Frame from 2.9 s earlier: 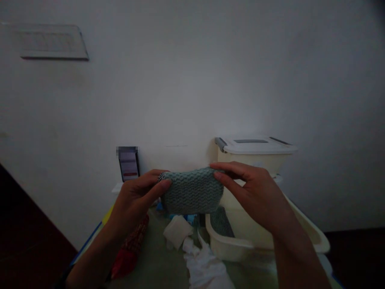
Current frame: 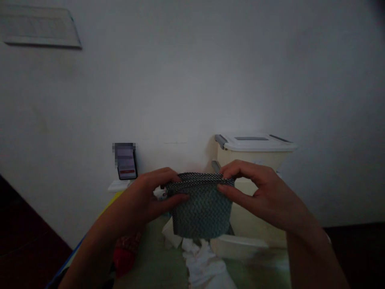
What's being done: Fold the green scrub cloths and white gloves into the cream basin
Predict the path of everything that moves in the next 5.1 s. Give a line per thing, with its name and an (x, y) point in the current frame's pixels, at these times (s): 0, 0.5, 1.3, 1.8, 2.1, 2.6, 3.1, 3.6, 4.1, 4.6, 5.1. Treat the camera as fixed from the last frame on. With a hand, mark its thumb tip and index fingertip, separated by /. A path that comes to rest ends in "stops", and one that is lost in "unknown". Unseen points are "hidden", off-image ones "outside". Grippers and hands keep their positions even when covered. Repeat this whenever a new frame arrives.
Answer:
green scrub cloth with checkered trim: (201, 206) (192, 204) (177, 198) (179, 207) (179, 209) (179, 217) (183, 219) (189, 226) (184, 215) (178, 208) (175, 203)
left hand: (186, 197)/(182, 193) (177, 185)/(174, 179) (166, 192)/(164, 186) (174, 201)/(171, 181) (166, 184)/(169, 186) (166, 192)/(162, 190) (166, 193)/(172, 193) (174, 226)/(169, 207) (172, 206)/(170, 204) (172, 191)/(171, 191) (166, 183)/(166, 177)
right hand: (220, 187)/(222, 187) (214, 181)/(218, 186) (202, 198)/(200, 199) (205, 196)/(204, 198) (204, 198)/(203, 201) (200, 197)/(206, 204) (201, 192)/(202, 195) (201, 187)/(202, 192) (203, 187)/(204, 190) (203, 193)/(204, 192) (203, 194)/(210, 191)

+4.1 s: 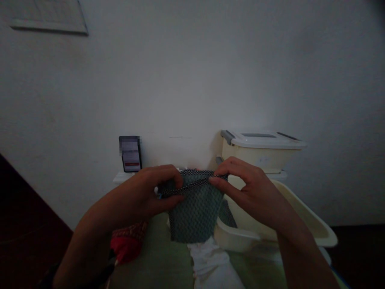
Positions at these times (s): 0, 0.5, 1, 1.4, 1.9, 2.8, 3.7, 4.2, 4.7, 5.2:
green scrub cloth with checkered trim: (193, 206) (186, 199) (184, 195) (183, 200) (190, 213) (202, 197) (204, 194) (208, 194) (204, 198) (204, 203)
left hand: (180, 197)/(178, 195) (181, 183)/(179, 183) (175, 175)/(174, 169) (186, 177)/(189, 175) (195, 190)/(198, 180) (187, 185)/(181, 178) (186, 181)/(184, 171) (181, 186)/(171, 171) (182, 183)/(180, 179) (181, 172)/(180, 173)
right hand: (212, 180)/(213, 183) (211, 186)/(213, 185) (212, 187)/(219, 184) (202, 197)/(198, 181) (202, 193)/(199, 186) (216, 185)/(216, 179) (218, 185)/(224, 185) (216, 183)/(229, 183) (213, 188)/(225, 186) (214, 179)/(212, 176)

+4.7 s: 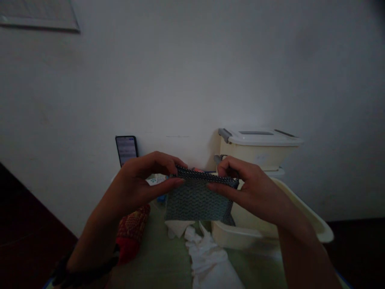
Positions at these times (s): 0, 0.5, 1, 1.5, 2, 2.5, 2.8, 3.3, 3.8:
green scrub cloth with checkered trim: (200, 197) (200, 201) (195, 195) (194, 236) (205, 225) (200, 215) (204, 217) (206, 211) (203, 186)
left hand: (178, 182)/(176, 178) (177, 171)/(176, 172) (185, 169)/(191, 168) (199, 195)/(207, 193) (197, 198)/(209, 189) (191, 194)/(199, 187) (196, 196)/(201, 192) (183, 187)/(184, 180) (188, 175)/(192, 166)
right hand: (209, 186)/(221, 184) (210, 178)/(208, 174) (212, 179)/(211, 170) (199, 203)/(204, 200) (204, 197)/(205, 186) (218, 196)/(219, 192) (210, 199)/(212, 195) (226, 194)/(225, 192) (219, 169)/(224, 169)

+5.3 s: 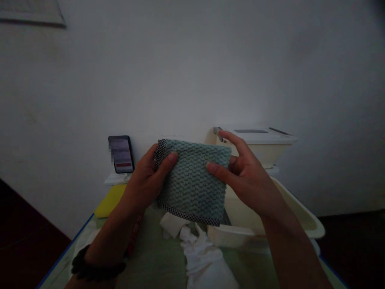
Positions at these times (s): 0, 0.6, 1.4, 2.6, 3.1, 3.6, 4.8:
green scrub cloth with checkered trim: (192, 182) (191, 172) (197, 198) (184, 175) (200, 170) (197, 171) (194, 170)
left hand: (178, 155)/(177, 152) (171, 155)/(178, 150) (191, 176)/(190, 171) (163, 151)/(176, 146) (178, 163)/(185, 158) (183, 184)/(184, 147) (182, 181)/(181, 155)
right hand: (209, 163)/(217, 133) (210, 165)/(207, 141) (193, 170)/(197, 167) (204, 162)/(206, 140) (217, 161)/(208, 148) (203, 188)/(201, 147) (202, 182)/(197, 160)

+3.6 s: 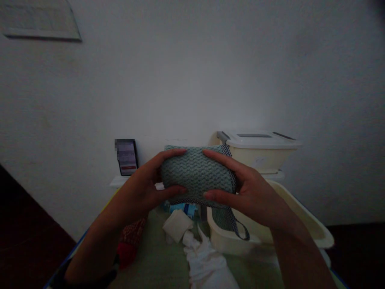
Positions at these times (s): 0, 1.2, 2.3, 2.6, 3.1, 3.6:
green scrub cloth with checkered trim: (198, 176) (196, 175) (189, 175) (189, 174) (180, 215) (183, 222)
left hand: (185, 189)/(186, 152) (184, 185)/(183, 160) (168, 162)/(161, 160) (170, 161)/(166, 158) (183, 178)/(188, 178) (187, 184)/(191, 187)
right hand: (204, 193)/(203, 153) (203, 187)/(199, 165) (203, 182)/(205, 177) (200, 192)/(201, 185) (198, 185)/(192, 172) (190, 194)/(201, 190)

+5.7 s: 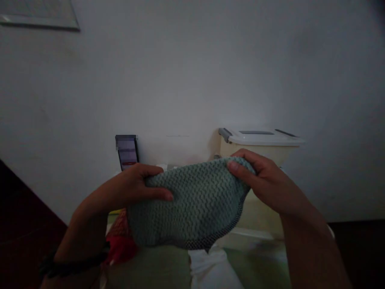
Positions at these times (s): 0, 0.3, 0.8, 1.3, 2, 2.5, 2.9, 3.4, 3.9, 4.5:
green scrub cloth with checkered trim: (190, 203) (204, 183) (206, 168) (198, 169) (197, 176) (203, 194) (198, 189) (192, 195) (192, 199) (196, 189)
left hand: (170, 196)/(170, 192) (159, 178)/(155, 172) (160, 144)/(159, 145) (152, 141)/(151, 148) (169, 148)/(160, 158) (197, 179)/(197, 187) (188, 175)/(184, 187) (192, 174)/(189, 190) (194, 173)/(191, 189) (174, 150)/(174, 158)
right hand: (228, 163)/(231, 175) (236, 151)/(237, 156) (244, 141)/(225, 147) (234, 148)/(239, 148) (226, 156)/(236, 151) (201, 176)/(200, 173) (207, 168)/(207, 165) (198, 176)/(189, 173) (194, 181)/(197, 172) (210, 162)/(213, 161)

